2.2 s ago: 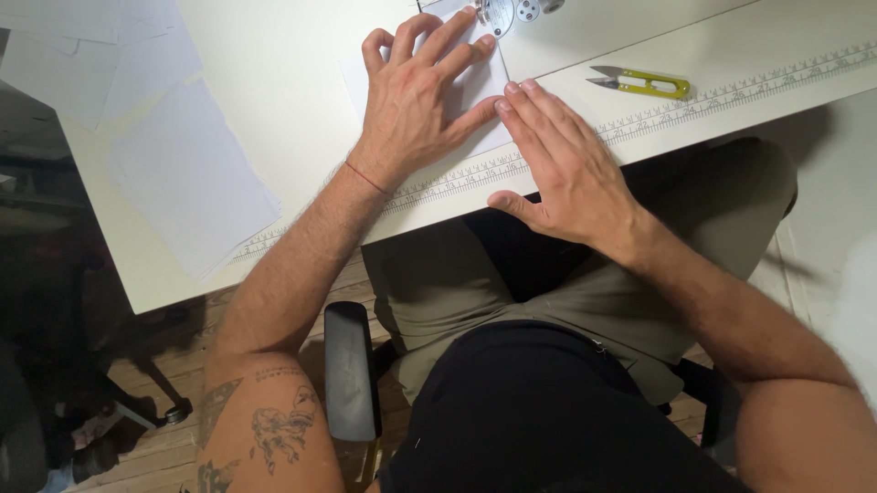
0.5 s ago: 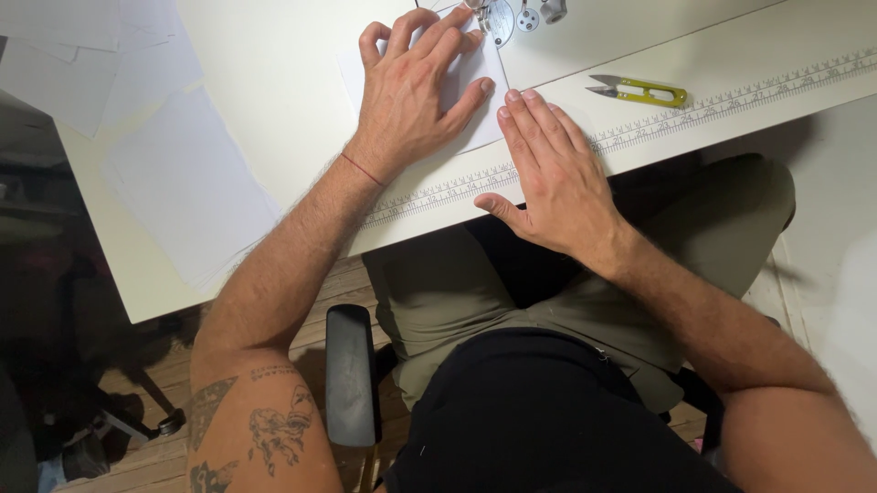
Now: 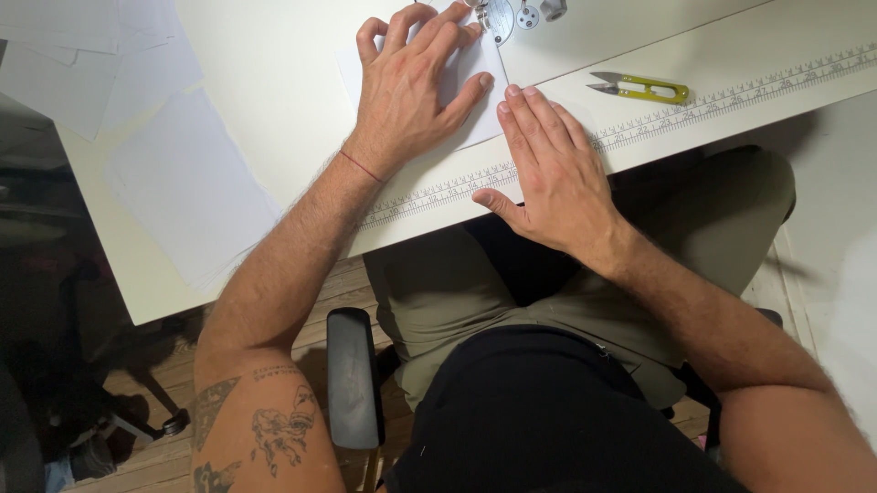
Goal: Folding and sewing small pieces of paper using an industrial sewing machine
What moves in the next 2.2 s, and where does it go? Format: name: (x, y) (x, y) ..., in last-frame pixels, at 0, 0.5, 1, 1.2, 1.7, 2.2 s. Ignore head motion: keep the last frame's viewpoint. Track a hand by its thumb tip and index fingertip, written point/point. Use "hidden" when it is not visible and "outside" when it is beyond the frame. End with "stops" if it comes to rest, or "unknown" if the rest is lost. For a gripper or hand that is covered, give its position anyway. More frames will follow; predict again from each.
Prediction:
white paper piece with folded edge: (444, 78) (443, 72) (441, 69) (442, 65) (439, 60) (437, 57)
left hand: (484, 77)/(471, 39) (484, 72)/(469, 36) (492, 69)/(466, 32) (491, 69)/(466, 32) (490, 65)/(465, 24) (489, 60)/(463, 23)

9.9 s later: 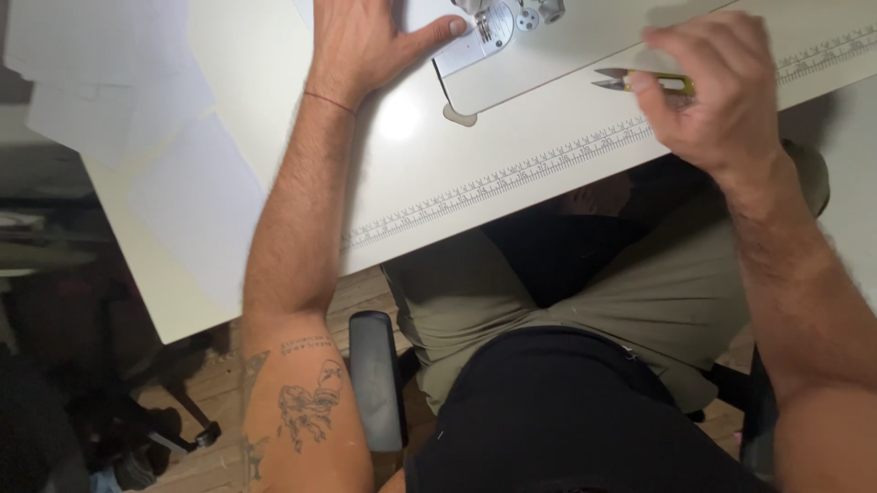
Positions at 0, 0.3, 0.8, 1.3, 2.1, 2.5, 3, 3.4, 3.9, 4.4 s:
white paper piece with folded edge: hidden hidden hidden (390, 42) (392, 66) (379, 96) (299, 241) (352, 263) (366, 265) (369, 269)
yellow thread snips: (650, 82) (650, 82) (650, 82) (650, 82) (650, 82) (650, 82) (650, 82) (629, 74) (504, 133) (373, 196)
right hand: (633, 71)/(647, 39) (609, 70)/(630, 27) (656, 38)/(659, 23) outside/(872, 12) (593, 161)/(593, 137) (578, 189)/(577, 169) (547, 239)/(543, 219) (606, 82)/(629, 27) (487, 138)/(481, 154) (368, 157)/(386, 191)

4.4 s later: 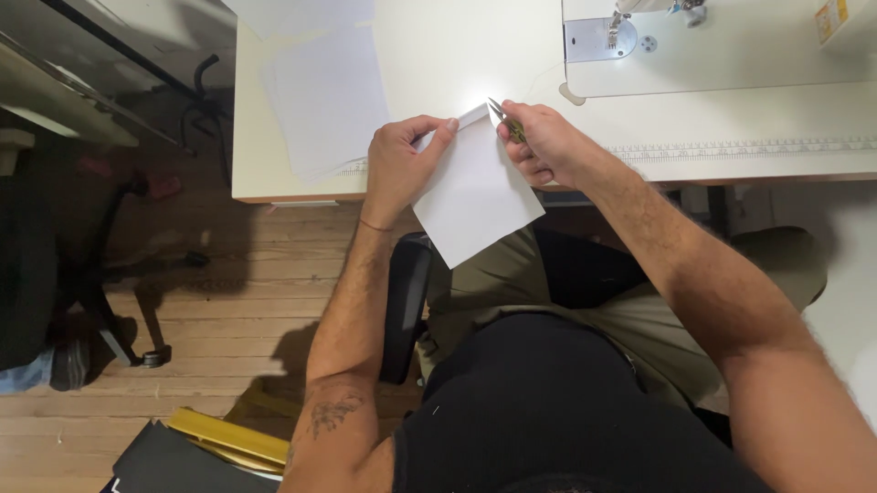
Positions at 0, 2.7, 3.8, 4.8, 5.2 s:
white paper piece with folded edge: (473, 188) (376, 152) (523, 190) (509, 166) (528, 169)
yellow thread snips: (510, 123) hidden (830, 120) stops
left hand: (455, 124)/(459, 131) (352, 189)/(355, 172) (472, 147)/(481, 140) (491, 148)/(488, 136) (499, 147)/(501, 141)
right hand: (503, 103)/(503, 137) (738, 132)/(757, 188) (548, 130)/(543, 119) (537, 119)/(522, 129) (544, 144)/(532, 142)

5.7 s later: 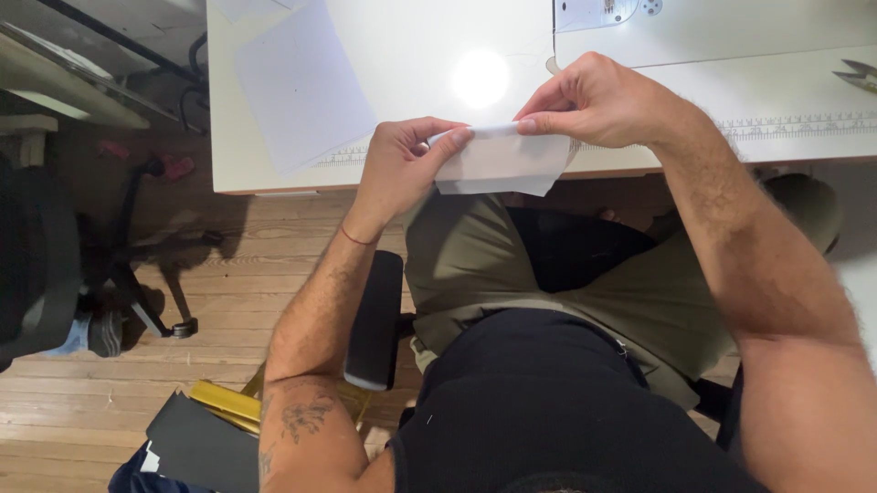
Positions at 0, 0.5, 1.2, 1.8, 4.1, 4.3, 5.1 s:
white paper piece with folded edge: (502, 160) (511, 165) (513, 160) (538, 161) (497, 117) (484, 130) (507, 112)
left hand: (468, 134)/(474, 136) (484, 134)/(487, 134) (544, 73)/(551, 71) (572, 90)/(577, 86) (587, 96)/(586, 99) (566, 107)/(566, 96) (586, 94)/(586, 78)
right hand: (521, 131)/(516, 130) (541, 142)/(540, 136) (578, 151)/(589, 176) (592, 162)/(613, 209) unknown

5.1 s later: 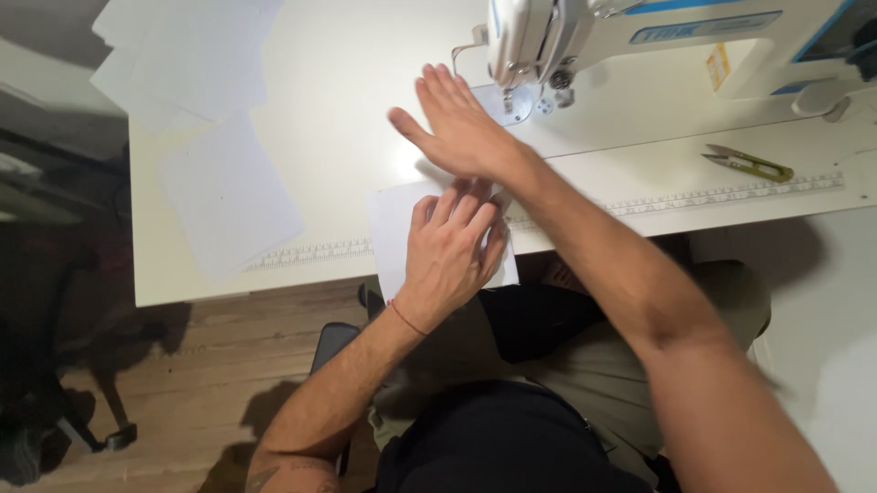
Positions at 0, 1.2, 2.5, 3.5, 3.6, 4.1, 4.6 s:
white paper piece with folded edge: (432, 236) (448, 213) (446, 205) (442, 172) (443, 175) (456, 172) (454, 171)
left hand: (500, 217)/(498, 204) (513, 201)/(512, 184) (509, 195)/(506, 177) (458, 158)/(498, 125) (512, 179)/(510, 144) (519, 172)/(515, 144) (518, 168)/(513, 138)
right hand: (396, 111)/(420, 70) (521, 108)/(522, 120) (534, 130)/(522, 112) (402, 174)/(410, 125) (454, 212)/(447, 180) (540, 144)/(516, 115) (529, 148)/(511, 108)

